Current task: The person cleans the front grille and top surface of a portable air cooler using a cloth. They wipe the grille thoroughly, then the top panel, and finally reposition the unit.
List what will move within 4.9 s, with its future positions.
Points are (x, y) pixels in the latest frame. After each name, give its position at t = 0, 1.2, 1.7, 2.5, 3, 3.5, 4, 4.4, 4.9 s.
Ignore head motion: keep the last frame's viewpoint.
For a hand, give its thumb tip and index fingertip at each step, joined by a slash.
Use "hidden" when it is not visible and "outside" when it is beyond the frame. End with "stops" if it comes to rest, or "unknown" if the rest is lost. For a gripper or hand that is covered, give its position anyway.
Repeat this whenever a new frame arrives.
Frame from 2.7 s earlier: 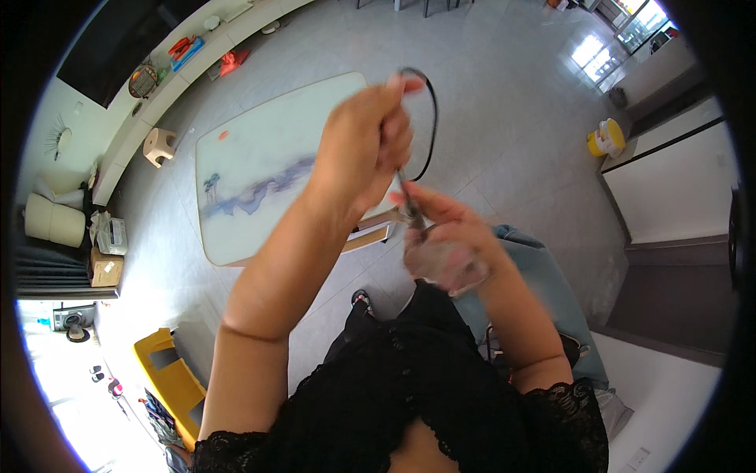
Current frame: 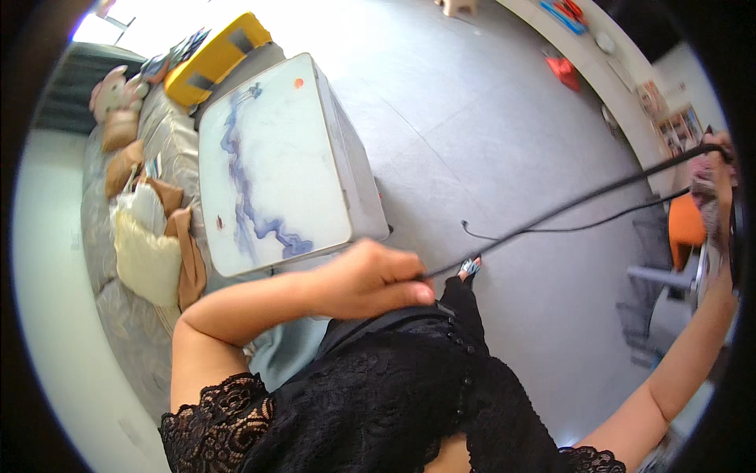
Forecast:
white air cooler with painted top: (283, 171) (283, 171) (283, 171) (271, 169) (301, 157) (347, 218) (323, 193) (323, 217) (300, 230)
pink-grey cleaning cloth: (709, 195) outside outside (284, 31) (296, 32) (298, 37) (258, 62) (286, 77) (245, 85)
black power cord: (567, 207) (412, 71) (366, 70) (287, 61) (324, 56) (335, 76) (309, 93) (335, 115) (290, 131)
left hand: (426, 306)/(413, 287) (441, 2)/(425, 1) outside (266, 112)/(228, 122) (330, 86)/(289, 88) (460, 160)/(428, 133) (346, 112)/(316, 135) (401, 144)/(358, 159) (364, 182)/(331, 195)
right hand: (708, 144)/(709, 139) outside outside (274, 36)/(271, 36) (296, 34)/(294, 40) (293, 47)/(289, 49) (254, 68)/(250, 74) (282, 81)/(280, 89) (237, 95)/(232, 96)

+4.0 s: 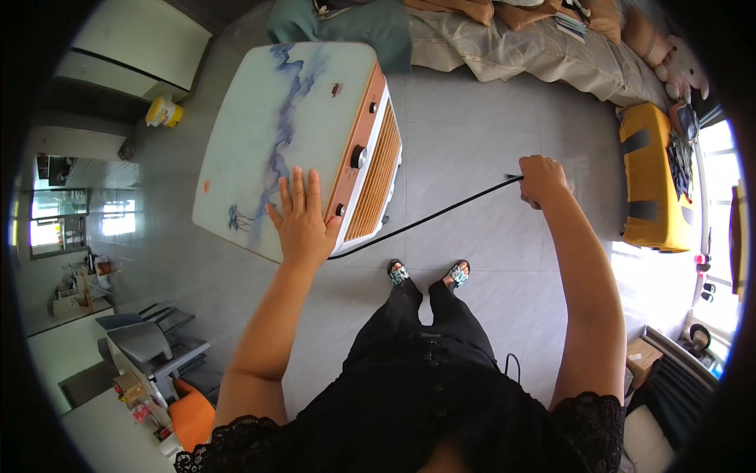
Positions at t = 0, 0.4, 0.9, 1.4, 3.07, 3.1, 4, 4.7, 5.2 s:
white air cooler with painted top: (298, 148) (288, 136) (281, 113) (282, 106) (282, 106) (282, 106) (273, 105) (250, 88) (225, 68)
pink-grey cleaning cloth: (534, 201) (484, 212) (512, 163) (402, 17) (399, 115) (403, 119) (442, 146) (346, 83) (313, 41)
black power cord: (437, 214) (390, 216) (400, 162) (389, 101) (368, 68) (368, 69) (381, 129) (266, 143) (260, 106)
left hand: (334, 217)/(312, 172) (271, 230)/(265, 187) (236, 178)/(233, 148) (401, 136)/(406, 135) (369, 127)/(374, 128) (370, 122)/(375, 123) (353, 159)/(344, 116) (189, 149)/(182, 170) (188, 129)/(192, 141)
right hand: (531, 191)/(529, 182) (482, 204)/(478, 195) (505, 144)/(512, 140) (377, 51)/(371, 49) (393, 93)/(383, 86) (396, 100)/(386, 91) (410, 130)/(420, 139) (308, 65)/(343, 50) (282, 34)/(307, 23)

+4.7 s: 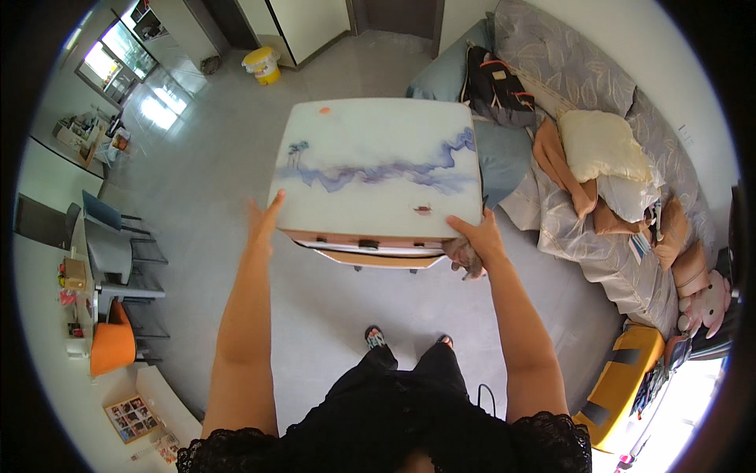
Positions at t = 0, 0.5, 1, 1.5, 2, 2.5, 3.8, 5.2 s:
white air cooler with painted top: (378, 180) (364, 127) (319, 78) (315, 46) (331, 21) (368, 4) outside outside
pink-grey cleaning cloth: (464, 258) (462, 180) (393, 101) (361, 68) (353, 43) (368, 22) outside outside
black power cord: (360, 253) (376, 220) (332, 148) (313, 103) (317, 68) (348, 39) (397, 15) (391, 10)
left hand: (282, 193)/(257, 197) (291, 166)/(285, 172) (261, 98)/(259, 108) (264, 55)/(263, 65) (284, 23)/(284, 31) outside/(331, 1) outside outside
right hand: (450, 220)/(479, 214) (442, 149)/(463, 142) (378, 71)/(401, 76) (359, 41)/(379, 48) (358, 23)/(375, 32) (380, 6)/(393, 16) outside outside

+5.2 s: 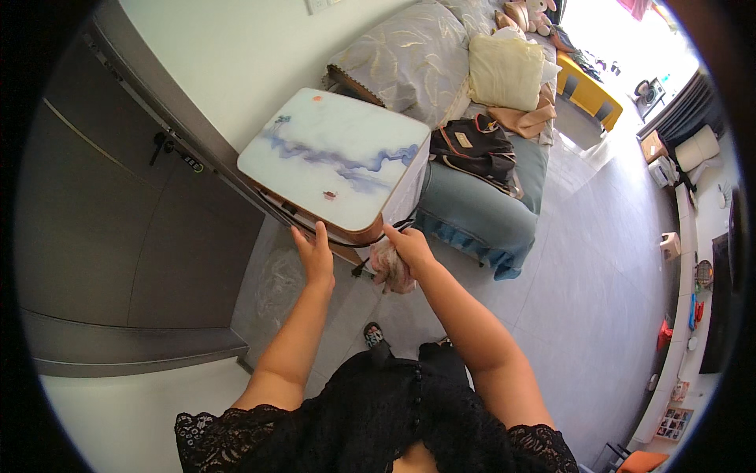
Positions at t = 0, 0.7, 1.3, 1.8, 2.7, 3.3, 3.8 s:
pink-grey cleaning cloth: (391, 267) (474, 267) (473, 249) (413, 223) (363, 144) (399, 125) (392, 136)
black power cord: (366, 244) (403, 235) stops
left hand: (319, 223)/(294, 227) (448, 256)/(439, 241) (442, 243)/(432, 231) (420, 212)/(424, 208) (387, 223)/(371, 199) (382, 214)/(377, 202) (443, 190)/(434, 175)
right hand: (385, 227)/(390, 240) (483, 227)/(466, 234) (485, 251)/(487, 217) (434, 234)/(418, 219) (374, 149)/(361, 139) (404, 138)/(391, 125) (543, 137)/(497, 128)

